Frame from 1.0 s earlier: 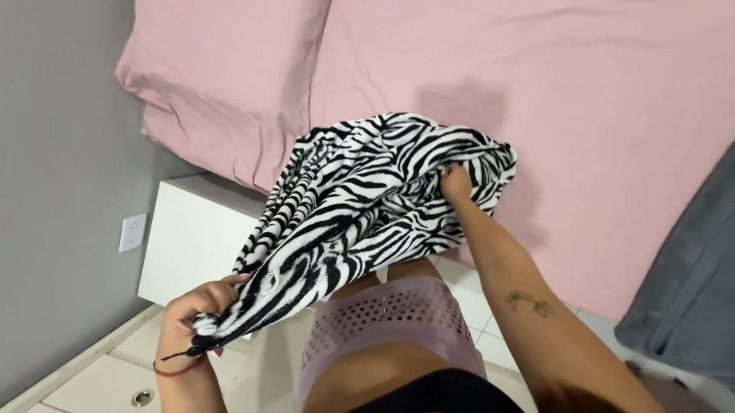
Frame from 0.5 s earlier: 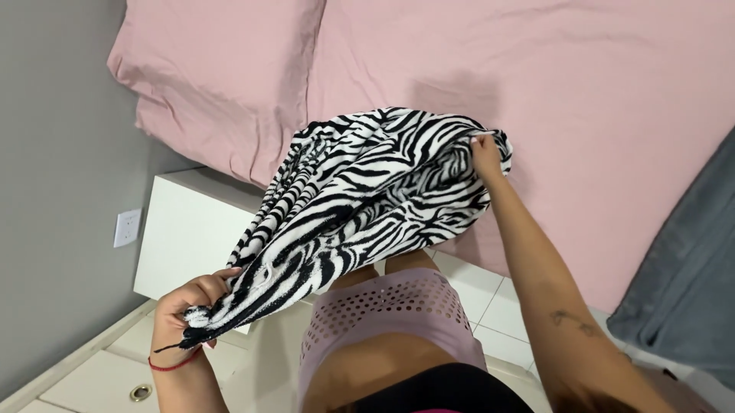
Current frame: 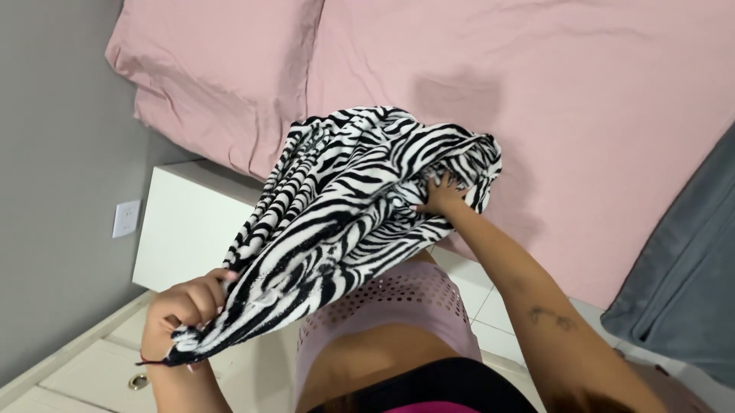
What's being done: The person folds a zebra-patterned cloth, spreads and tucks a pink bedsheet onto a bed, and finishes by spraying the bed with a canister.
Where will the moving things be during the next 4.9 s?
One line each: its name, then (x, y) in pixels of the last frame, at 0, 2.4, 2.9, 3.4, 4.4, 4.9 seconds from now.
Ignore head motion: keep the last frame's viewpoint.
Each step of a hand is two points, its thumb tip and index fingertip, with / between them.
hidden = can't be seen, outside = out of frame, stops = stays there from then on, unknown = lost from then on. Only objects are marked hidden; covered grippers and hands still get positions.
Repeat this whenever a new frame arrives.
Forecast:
zebra-patterned cloth: (350, 206) hidden hidden (485, 148) (511, 161) (480, 142)

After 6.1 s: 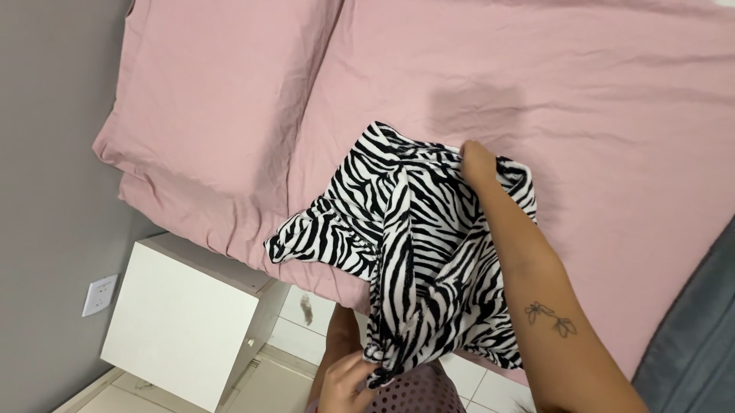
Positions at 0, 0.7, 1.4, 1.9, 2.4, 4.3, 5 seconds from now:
zebra-patterned cloth: (425, 241) (373, 294) (348, 373) (361, 372) (400, 380) (473, 363) (477, 244)
left hand: (378, 375)/(380, 367) outside outside outside outside (210, 238)/(206, 197) (346, 153)/(335, 132)
right hand: (471, 158)/(464, 156) (572, 190)/(557, 183) (734, 323)/outside outside outside outside (679, 262)/(676, 261)

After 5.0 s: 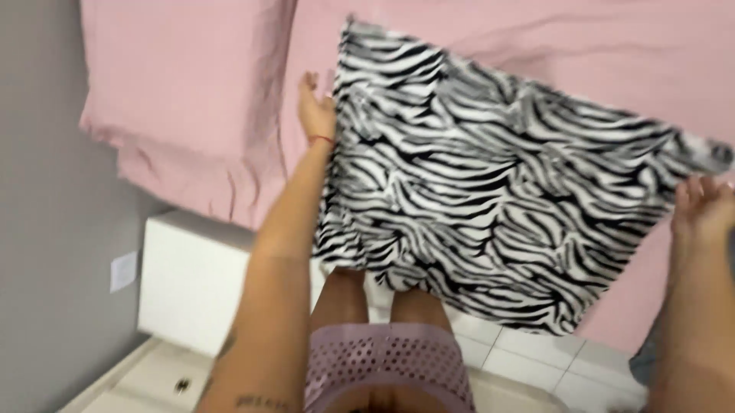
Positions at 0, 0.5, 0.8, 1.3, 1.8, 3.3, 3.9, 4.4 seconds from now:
zebra-patterned cloth: (477, 184) (460, 176) (454, 189) (452, 197) (482, 195) (495, 206) (502, 214) (490, 206)
left hand: (324, 97)/(309, 75) (354, 252)/(348, 253) (334, 254)/(336, 253) (290, 260)/(291, 249) (328, 254)/(312, 239) (329, 255)/(319, 248) (315, 251)/(309, 248) (305, 254)/(299, 244)
right hand: (712, 181)/(708, 179) (378, 264)/(383, 245) (375, 275)/(375, 267) (371, 289)/(368, 283) (470, 313)/(469, 312) (596, 329)/(592, 316) (623, 359)/(627, 366) (608, 356)/(616, 356)

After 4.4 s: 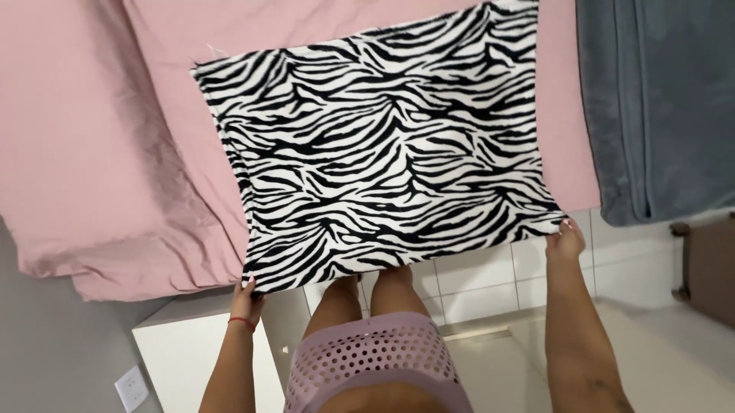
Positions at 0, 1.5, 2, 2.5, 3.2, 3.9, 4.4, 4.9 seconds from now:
zebra-patterned cloth: (385, 151) (375, 78) (373, 78) (377, 80) (331, 104) (254, 119) (252, 116) (256, 124)
left hand: (253, 275)/(247, 270) (213, 91)/(203, 80) (235, 141)/(224, 150) (219, 149)/(222, 153) (227, 188)/(214, 181) (222, 211)/(207, 211) (206, 181)/(199, 177) (204, 183)/(205, 188)
right hand: (563, 221)/(570, 217) (521, 0)/outside (495, 39)/(538, 32) (531, 40)/(538, 56) (388, 47)/(409, 28) (210, 167)/(206, 155) (251, 112)/(244, 86) (200, 106)/(200, 96)

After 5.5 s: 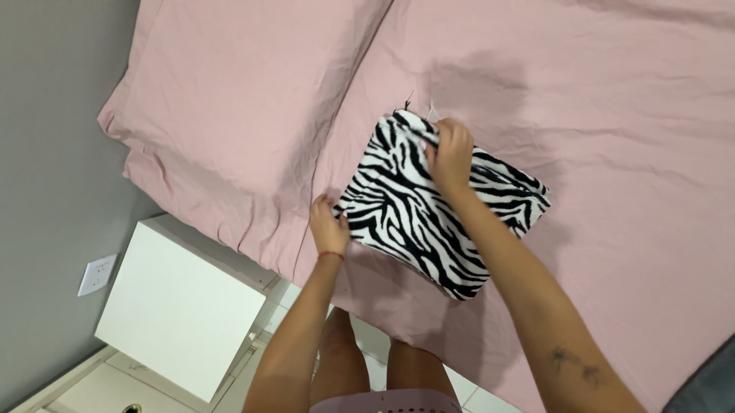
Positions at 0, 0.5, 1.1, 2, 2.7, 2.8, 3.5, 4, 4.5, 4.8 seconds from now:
zebra-patterned cloth: (436, 206) (450, 206) (450, 206) (453, 325) outside outside outside outside outside outside
left hand: (345, 215)/(337, 203) (420, 179)/(410, 142) (396, 241)/(400, 202) (379, 304)/(364, 284) outside outside outside outside outside (558, 395)/(548, 371)
right hand: (422, 145)/(433, 129) (480, 207)/(504, 182) (462, 281)/(491, 255) outside/(554, 393) outside outside outside outside outside outside

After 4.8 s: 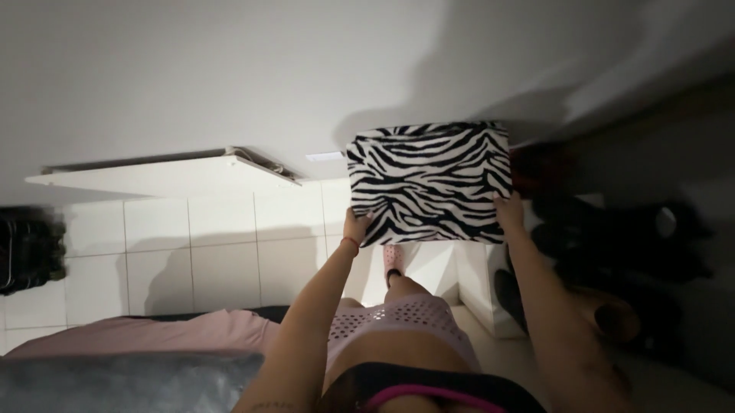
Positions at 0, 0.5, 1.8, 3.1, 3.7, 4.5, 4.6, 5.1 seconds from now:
zebra-patterned cloth: (430, 184) (430, 204) (470, 125) hidden hidden hidden hidden hidden
left hand: (373, 213)/(361, 209) (392, 226)/(380, 203) (326, 260)/(306, 250) (338, 281)/(331, 319) (365, 294)/(374, 331) (380, 273)/(384, 297) (388, 253)/(391, 277) (421, 310)/(414, 327)
right hand: (494, 190)/(507, 185) (478, 206)/(500, 189) (459, 171)/(469, 149) (282, 250)/(272, 257) (315, 273)/(315, 280) (327, 277)/(324, 285) (340, 280)/(337, 291) (282, 392)/(266, 407)

